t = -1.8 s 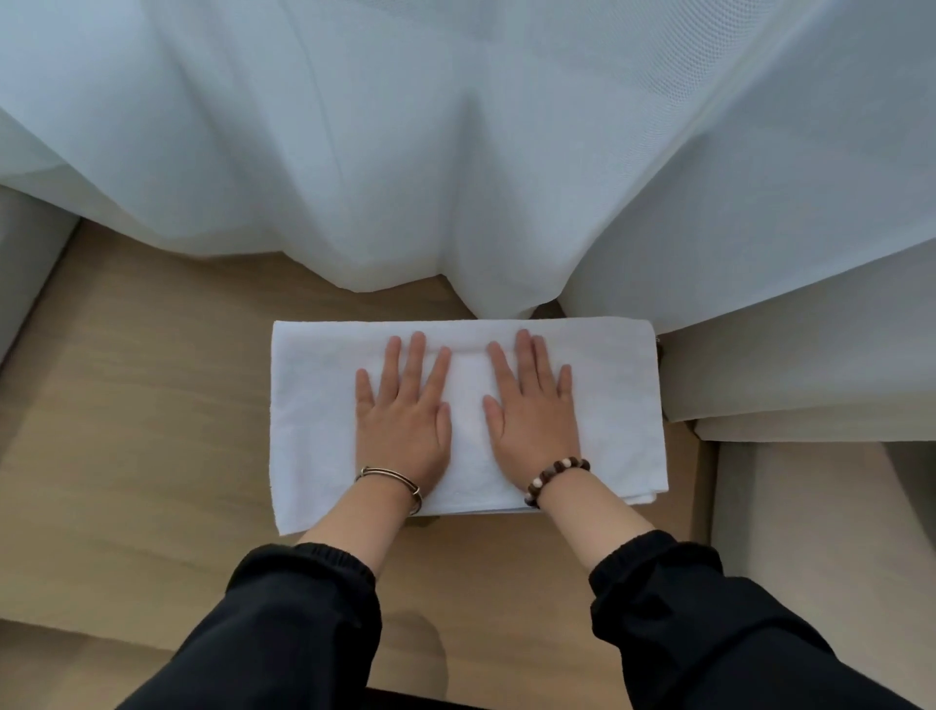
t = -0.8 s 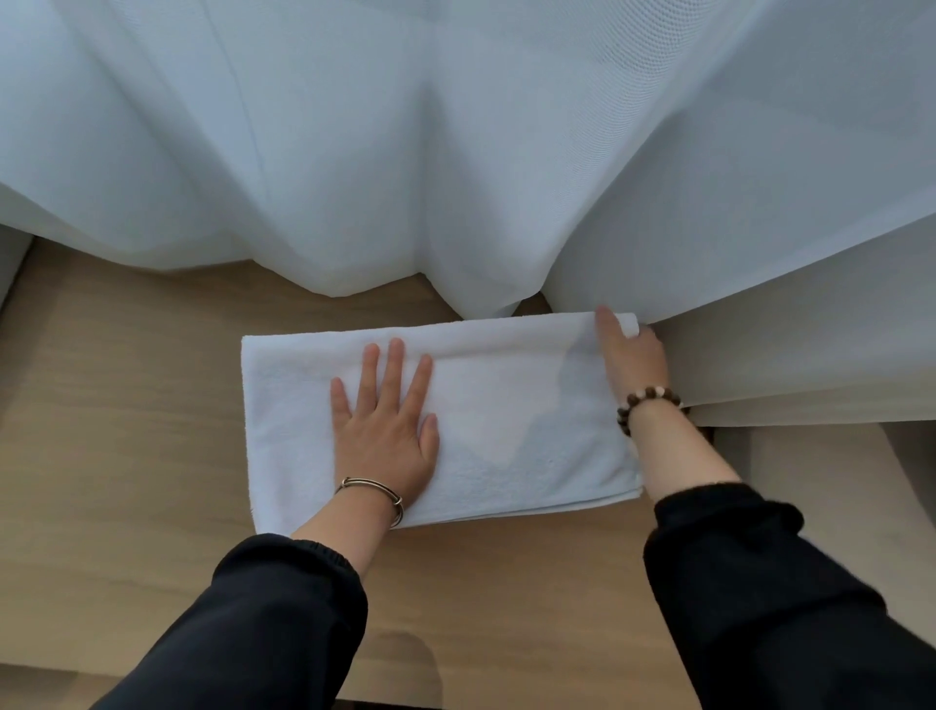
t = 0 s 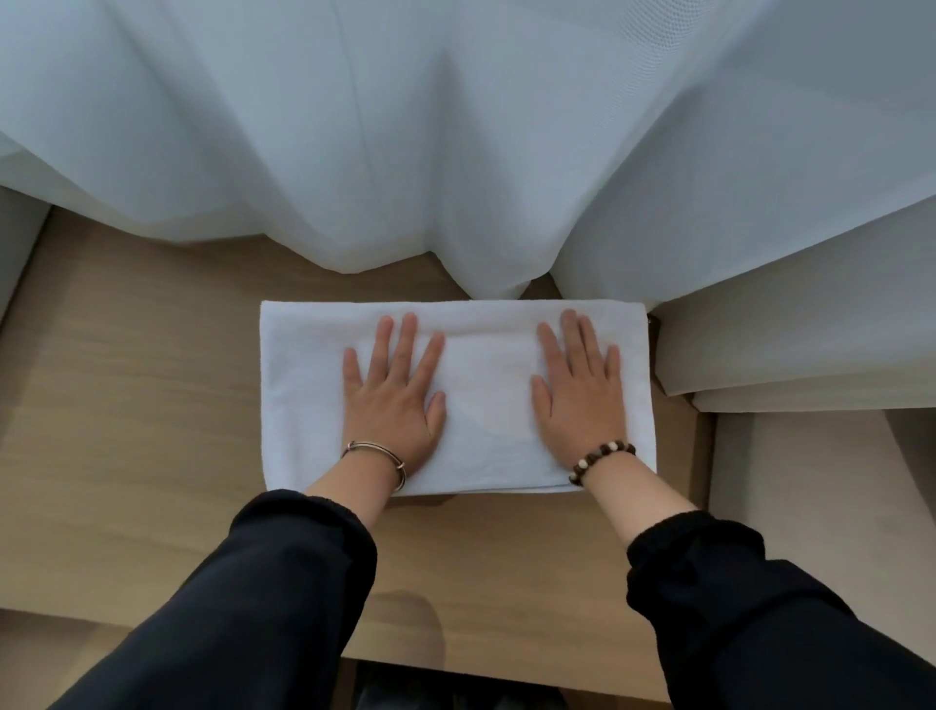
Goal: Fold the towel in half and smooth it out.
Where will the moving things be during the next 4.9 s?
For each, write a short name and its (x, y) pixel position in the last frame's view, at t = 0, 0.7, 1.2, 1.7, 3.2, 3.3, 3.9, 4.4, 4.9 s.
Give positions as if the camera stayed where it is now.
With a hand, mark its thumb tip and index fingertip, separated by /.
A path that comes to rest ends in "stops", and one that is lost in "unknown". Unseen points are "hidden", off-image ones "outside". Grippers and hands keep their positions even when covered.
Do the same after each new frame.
left hand: (437, 389)/(432, 332) (519, 476)/(531, 502) (506, 495)/(498, 492) (508, 481)/(506, 490) (514, 477)/(518, 475) (513, 475)/(519, 474) (510, 473)/(507, 470) (512, 475)/(512, 467) (514, 474)/(504, 472)
right hand: (537, 373)/(546, 321) (645, 442)/(651, 471) (636, 465)/(648, 476) (623, 455)/(632, 472) (626, 446)/(630, 438) (624, 443)/(619, 439) (620, 293)/(624, 295) (620, 273)/(630, 278) (627, 386)/(648, 415)

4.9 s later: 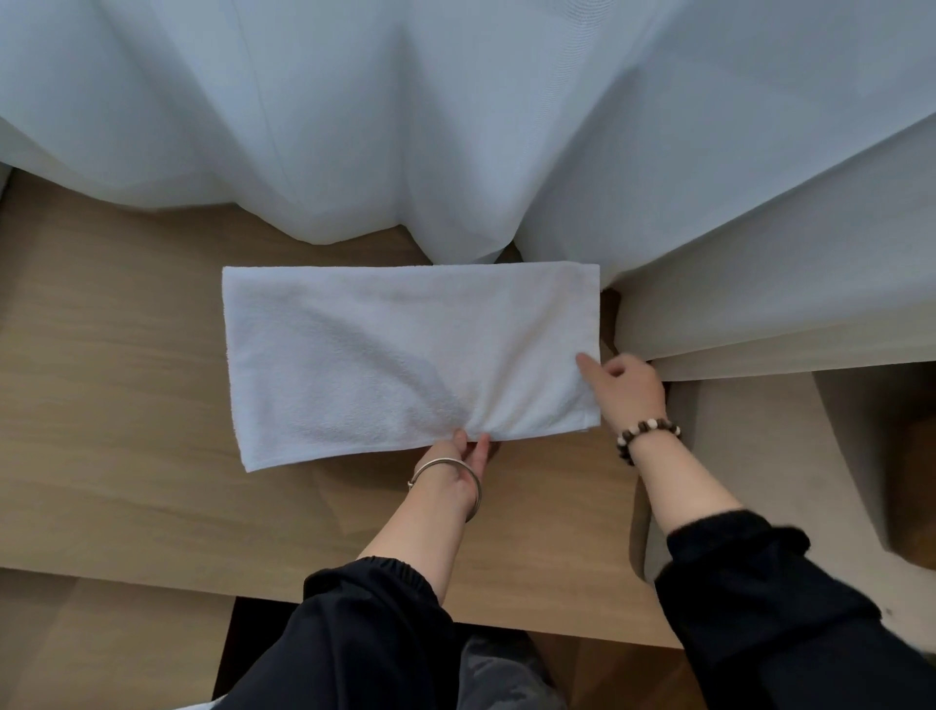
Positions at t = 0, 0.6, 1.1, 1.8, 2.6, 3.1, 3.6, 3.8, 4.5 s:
left hand: (474, 435)/(467, 434) (473, 429)/(467, 433) (497, 420)/(524, 458) (478, 349)/(471, 296) (475, 349)/(468, 293) (475, 349)/(468, 292) (475, 348)/(470, 293) (524, 424)/(526, 377) (553, 403)/(542, 408)
right hand: (579, 353)/(597, 380) (572, 405)/(579, 404) (584, 404)/(595, 402) (585, 280)/(581, 316) (596, 307)/(602, 347) (594, 404)/(591, 423) (588, 408)/(590, 419) (589, 405)/(592, 419) (609, 388)/(585, 418)

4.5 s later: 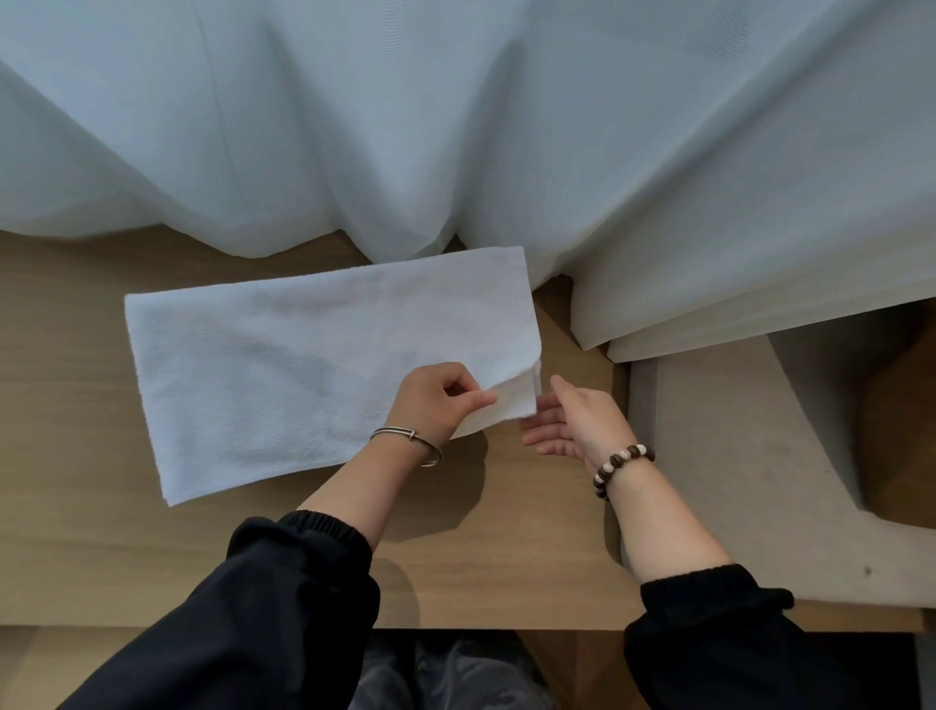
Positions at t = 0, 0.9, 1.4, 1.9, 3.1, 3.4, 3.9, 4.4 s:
white folded towel: (336, 366) (338, 368) (339, 370) (340, 367) (349, 354) (325, 358) (310, 364) (362, 356)
left hand: (492, 395)/(477, 402) (472, 444)/(482, 441) (457, 457)/(477, 450) (377, 356)/(360, 304) (150, 401)/(125, 360) (167, 436)/(151, 451) (150, 372)/(161, 323) (249, 338)/(225, 284)
right hand: (548, 375)/(528, 408) (533, 397)/(528, 398) (537, 395)/(536, 403) (445, 308)/(459, 258) (285, 322)/(291, 266) (220, 345)/(217, 287) (245, 310)/(250, 250) (433, 269)/(457, 228)

